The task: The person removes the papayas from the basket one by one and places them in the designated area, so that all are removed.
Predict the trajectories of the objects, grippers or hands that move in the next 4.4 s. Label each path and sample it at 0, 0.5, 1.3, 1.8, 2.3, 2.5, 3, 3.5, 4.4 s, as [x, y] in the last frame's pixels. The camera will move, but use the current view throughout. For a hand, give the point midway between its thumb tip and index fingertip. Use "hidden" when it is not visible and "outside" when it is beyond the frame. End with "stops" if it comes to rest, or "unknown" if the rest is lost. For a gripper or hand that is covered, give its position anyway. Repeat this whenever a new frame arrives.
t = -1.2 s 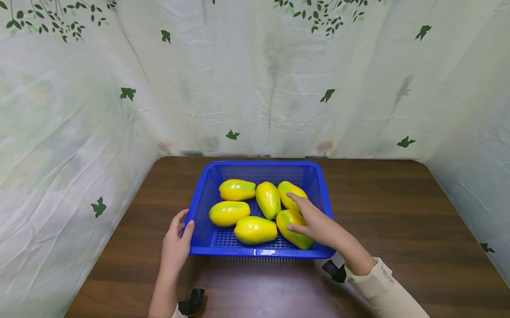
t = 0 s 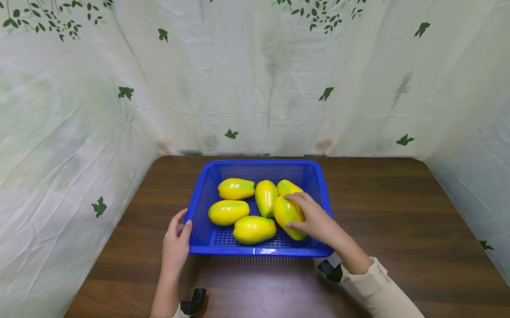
yellow-green papaya: [290, 218] [302, 207] [346, 188] [346, 194] [343, 201] stops
right hand: [278, 210] [292, 201] [340, 180] [340, 184] [337, 189] [337, 190] [339, 189] [339, 180] [294, 166]

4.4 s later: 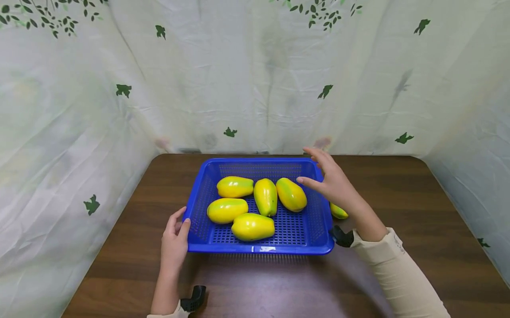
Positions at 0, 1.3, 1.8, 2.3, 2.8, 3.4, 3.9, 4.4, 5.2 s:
yellow-green papaya: [291, 194] [291, 194] [288, 194] [287, 193] [285, 186] [286, 177] [289, 167] [297, 161] [334, 164]
right hand: [293, 164] [272, 180] [274, 188] [275, 189] [274, 183] [277, 175] [281, 168] [290, 162] [327, 166]

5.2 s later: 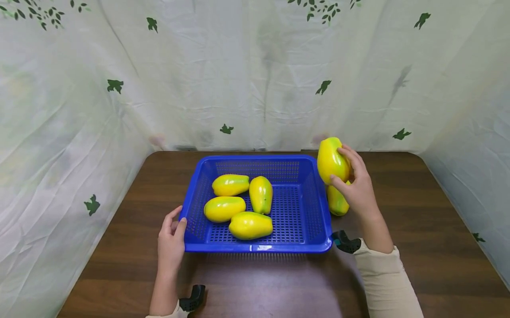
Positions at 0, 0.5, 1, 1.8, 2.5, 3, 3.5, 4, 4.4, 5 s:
yellow-green papaya: [333, 162] [354, 177] [363, 189] [363, 199] [359, 198] stops
right hand: [326, 163] [347, 176] [356, 187] [356, 197] [355, 194] [360, 185] [351, 172] [328, 159] [297, 155] [258, 158]

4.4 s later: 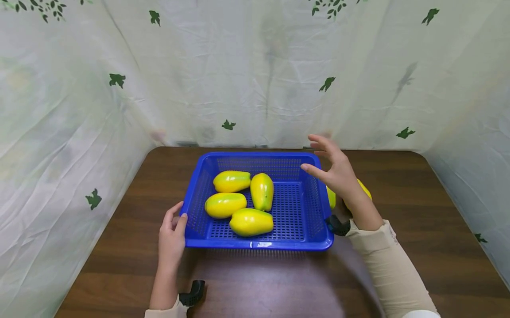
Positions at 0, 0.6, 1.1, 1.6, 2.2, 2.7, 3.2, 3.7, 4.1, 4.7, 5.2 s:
yellow-green papaya: [261, 192] [261, 192] [261, 192] [261, 192] [262, 192] [262, 197] [262, 190] [260, 178] [268, 167] [303, 155] [344, 160]
right hand: [299, 153] [260, 155] [252, 163] [252, 173] [251, 181] [249, 190] [249, 184] [250, 172] [261, 161] [298, 149] [338, 154]

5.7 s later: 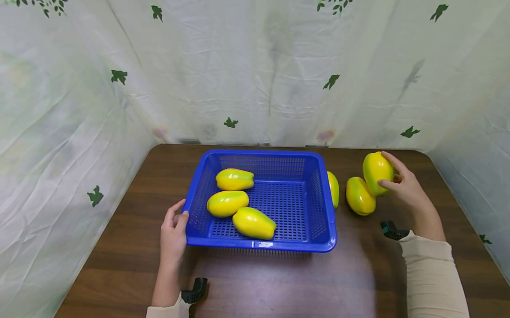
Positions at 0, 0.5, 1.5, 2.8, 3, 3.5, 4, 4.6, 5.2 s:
yellow-green papaya: [378, 173] [383, 186] [380, 196] stops
right hand: [373, 165] [378, 177] [375, 185] [333, 162] [318, 160] [277, 168] [250, 182] [245, 195] [244, 210]

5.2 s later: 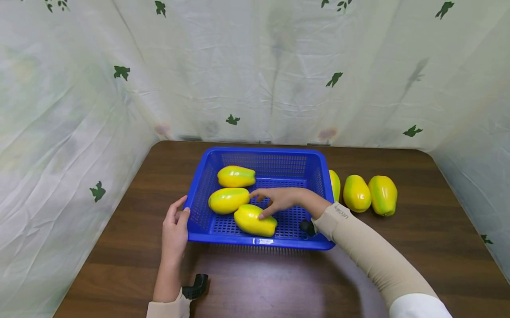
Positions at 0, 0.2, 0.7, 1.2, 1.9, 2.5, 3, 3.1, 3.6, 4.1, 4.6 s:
yellow-green papaya: [255, 220] [255, 220] [255, 220] [256, 220] [254, 201] [267, 174] [296, 163] [304, 163] [335, 176] [352, 199] [347, 219]
right hand: [246, 207] [247, 210] [248, 212] [249, 212] [250, 192] [270, 168] [303, 160] [310, 161] [341, 176] [358, 199] [351, 217]

